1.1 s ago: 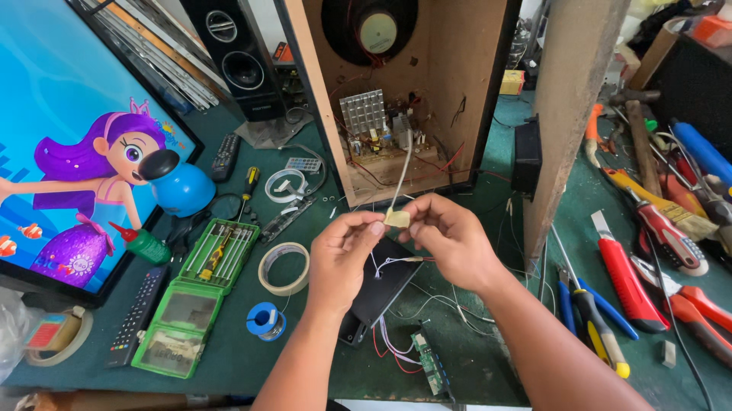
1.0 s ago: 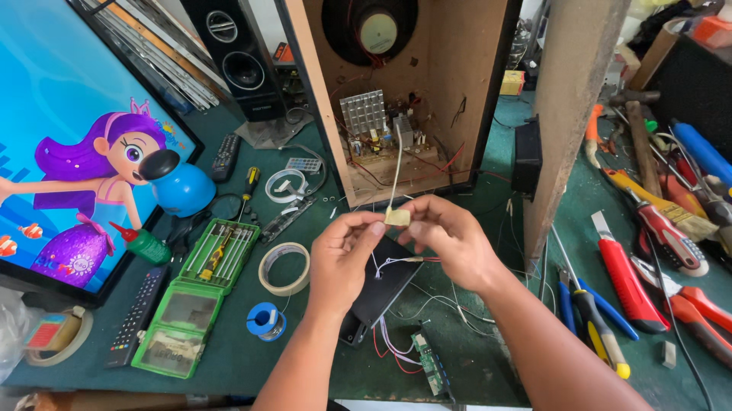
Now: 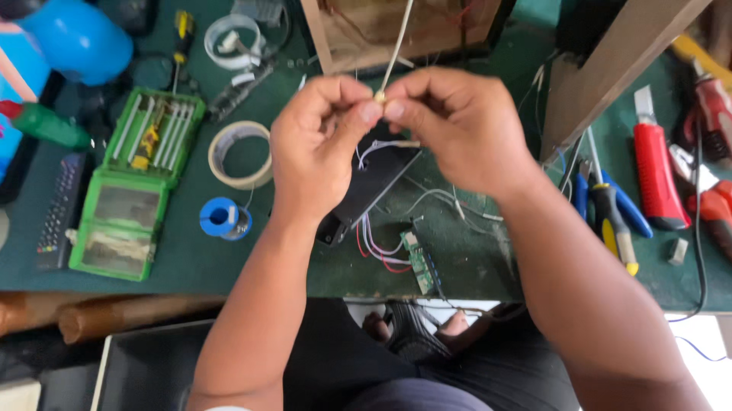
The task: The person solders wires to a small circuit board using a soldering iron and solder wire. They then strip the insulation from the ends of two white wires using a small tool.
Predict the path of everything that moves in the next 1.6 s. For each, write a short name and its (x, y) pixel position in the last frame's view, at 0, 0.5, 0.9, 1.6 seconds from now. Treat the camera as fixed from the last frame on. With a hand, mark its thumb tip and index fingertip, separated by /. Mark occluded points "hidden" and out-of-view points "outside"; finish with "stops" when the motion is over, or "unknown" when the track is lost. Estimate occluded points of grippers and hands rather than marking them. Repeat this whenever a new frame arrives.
white cable: (398, 48) (387, 43) (322, 45) (316, 37)
left hand: (375, 105)/(367, 93) (387, 112)/(377, 96) (386, 99)/(375, 88) (367, 86)/(364, 79)
right hand: (389, 104)/(388, 106) (389, 105)/(389, 108) (388, 105)/(382, 104) (384, 108)/(382, 90)

